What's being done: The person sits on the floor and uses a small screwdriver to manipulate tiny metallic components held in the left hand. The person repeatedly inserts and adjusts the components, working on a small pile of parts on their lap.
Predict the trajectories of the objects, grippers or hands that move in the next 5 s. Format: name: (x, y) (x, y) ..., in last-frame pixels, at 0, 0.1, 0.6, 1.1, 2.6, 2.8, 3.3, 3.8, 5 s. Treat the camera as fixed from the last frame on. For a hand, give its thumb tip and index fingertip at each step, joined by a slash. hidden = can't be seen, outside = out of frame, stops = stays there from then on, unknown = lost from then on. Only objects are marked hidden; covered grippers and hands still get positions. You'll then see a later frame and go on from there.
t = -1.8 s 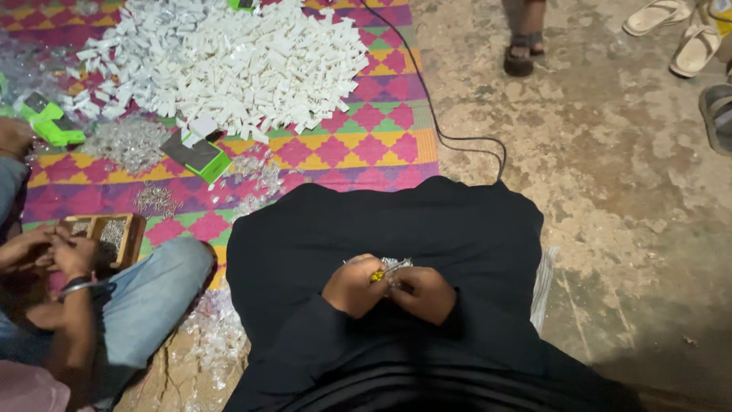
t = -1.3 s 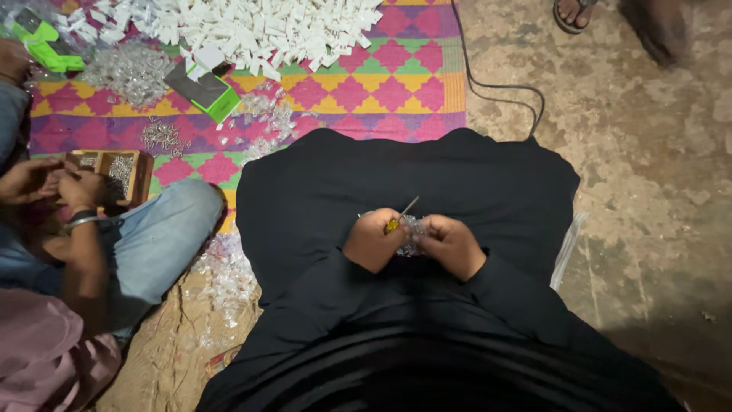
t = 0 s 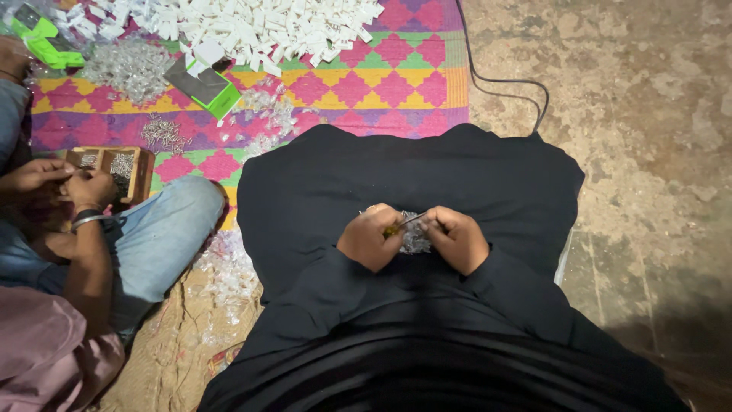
small yellow-handled screwdriver: (397, 227) (397, 227) (402, 226) (396, 221) hidden (328, 201) (395, 202) (411, 221) (401, 222)
small clear plastic part: hidden hidden hidden hidden hidden hidden hidden (433, 224) (414, 226)
left hand: (401, 232)/(400, 226) (400, 231)/(399, 226) (410, 232)/(411, 218) (409, 227)/(406, 227) (234, 202)/(220, 203) (332, 212)/(322, 211) (394, 209)/(391, 207) (415, 225)/(413, 222) (413, 230)/(411, 225)
right hand: (424, 225)/(421, 226) (424, 225)/(416, 225) (420, 228)/(420, 231) (422, 224)/(415, 224) (410, 301)/(384, 281) (408, 303)/(382, 281) (420, 253)/(412, 242) (434, 226)/(432, 230) (424, 232)/(419, 222)

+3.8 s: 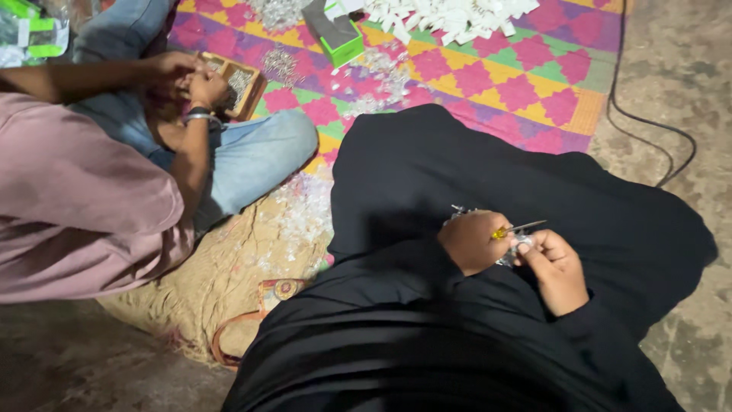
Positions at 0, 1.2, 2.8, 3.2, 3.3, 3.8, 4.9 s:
small yellow-handled screwdriver: (507, 231) (493, 228) (508, 240) (500, 237) (500, 236) (478, 199) (504, 237)
small clear plastic part: (523, 243) (505, 237) (531, 228) (518, 234) (517, 234) hidden (503, 246)
left hand: (511, 236)/(507, 233) (504, 240)/(501, 235) (492, 243)/(499, 237) (255, 86)/(239, 74) (252, 83)/(240, 68) (444, 169)/(446, 169) (501, 242)/(493, 237)
right hand: (524, 245)/(520, 248) (513, 246)/(512, 235) (538, 229)/(529, 233) (520, 237)/(518, 232) (516, 237)/(511, 231) (492, 262)/(492, 264) (503, 251)/(499, 252)

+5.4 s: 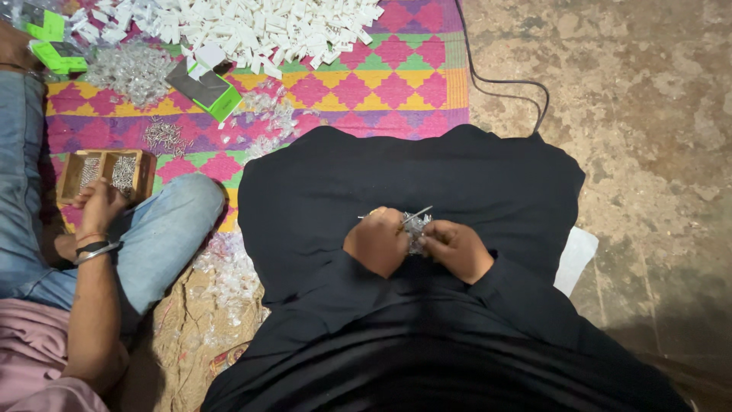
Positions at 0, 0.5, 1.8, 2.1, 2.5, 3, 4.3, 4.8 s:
small yellow-handled screwdriver: (407, 222) (407, 229) (412, 236) (405, 226) (408, 228) (413, 232) (362, 203) (407, 212)
left hand: (403, 229)/(398, 226) (405, 233)/(399, 231) (412, 241)/(410, 235) (408, 233)/(409, 228) (409, 235)/(409, 230) (410, 235)/(403, 236) (354, 209)/(356, 203) (418, 216)/(414, 216)
right hand: (425, 241)/(419, 241) (431, 234)/(431, 232) (431, 244)/(427, 238) (429, 236)/(425, 226) (423, 242)/(424, 238) (422, 244)/(420, 244) (472, 204)/(480, 181) (449, 217)/(447, 202)

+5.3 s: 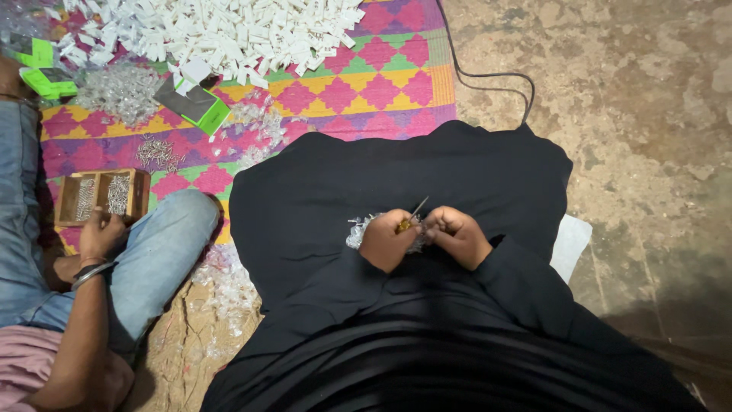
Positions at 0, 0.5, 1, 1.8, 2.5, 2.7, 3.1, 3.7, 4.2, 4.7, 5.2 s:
small yellow-handled screwdriver: (408, 221) (416, 225) (418, 229) (418, 230) (368, 197) (400, 224) (400, 223) (381, 211) (395, 229) (375, 213) (209, 206)
small clear plastic part: (423, 228) (436, 212) (437, 213) (427, 223) (400, 273) (407, 258) (421, 230) (418, 248) (417, 233) hidden hidden
left hand: (416, 227)/(415, 226) (413, 230)/(414, 221) (165, 171)/(164, 178) (131, 167)/(129, 184) (273, 185)/(269, 184) (401, 234)/(396, 223) (406, 231)/(403, 228) (378, 218)/(372, 213) (399, 233)/(400, 222) (370, 217)/(370, 213) (229, 210)/(217, 202)
right hand: (428, 233)/(425, 230) (441, 210)/(435, 212) (441, 210)/(438, 210) (427, 223)/(426, 218) (412, 267)/(414, 264) (416, 252)/(416, 248) (423, 235)/(418, 235) (421, 251)/(422, 253) (426, 237)/(422, 234) (419, 246)/(409, 237) (411, 283)/(384, 278)

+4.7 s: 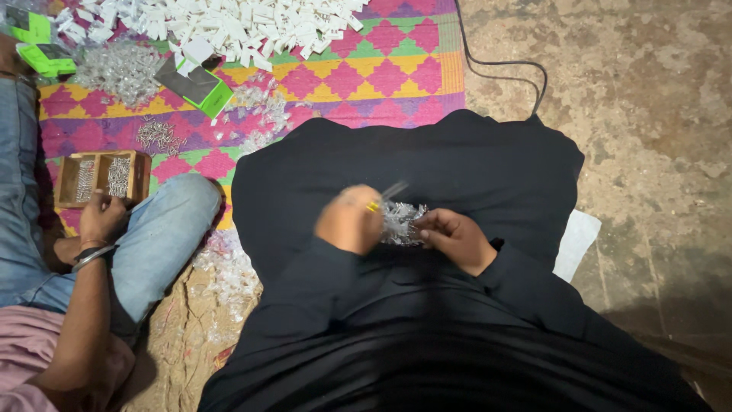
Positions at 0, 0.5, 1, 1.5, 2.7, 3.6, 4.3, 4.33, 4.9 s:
small yellow-handled screwdriver: (379, 203) (210, 192) (393, 215) (404, 219) (407, 224) (415, 225) (414, 223) (413, 223) (420, 217)
small clear plastic part: hidden hidden hidden (417, 226) (418, 228) (438, 209) (426, 211) stops
left hand: (374, 207)/(374, 202) (230, 197)/(218, 189) (384, 218)/(384, 215) (413, 228)/(408, 228) (415, 228)/(407, 225) (411, 231)/(415, 225) (408, 231)/(410, 225) (408, 231)/(409, 225) (417, 221)/(412, 214)
right hand: (422, 237)/(412, 227) (414, 274)/(387, 268) (417, 274)/(391, 268) (426, 226)/(421, 226) (422, 233)/(421, 233) (443, 206)/(437, 214) (426, 212)/(425, 213) stops

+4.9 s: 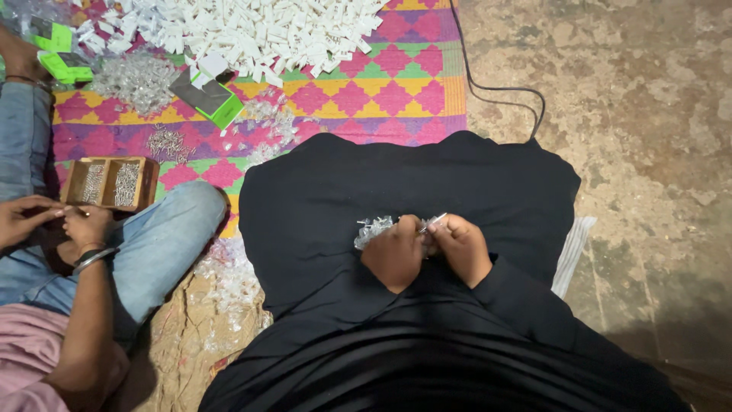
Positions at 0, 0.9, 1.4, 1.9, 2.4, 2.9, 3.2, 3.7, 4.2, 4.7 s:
small yellow-handled screwdriver: (424, 229) (405, 229) (409, 228) (404, 229) (336, 195) (295, 188) (424, 219) (403, 214) (410, 221) (419, 231)
small clear plastic part: (432, 223) (423, 240) (422, 241) (425, 239) hidden hidden hidden hidden hidden hidden
left hand: (422, 232)/(417, 226) (414, 238)/(409, 233) (407, 231)/(403, 229) (405, 233)/(398, 231) (332, 203)/(331, 200) (303, 198)/(297, 190) (422, 225)/(414, 220) (415, 220)/(414, 219) (423, 232)/(416, 227) (417, 237)/(420, 228)
right hand: (432, 226)/(427, 227) (423, 246)/(418, 243) (423, 246)/(423, 251) (426, 242)/(427, 241) (419, 268)/(407, 257) (417, 293)/(396, 288) (418, 293)/(398, 286) (428, 247)/(425, 238) (433, 237)/(429, 237) (431, 237)/(428, 232)

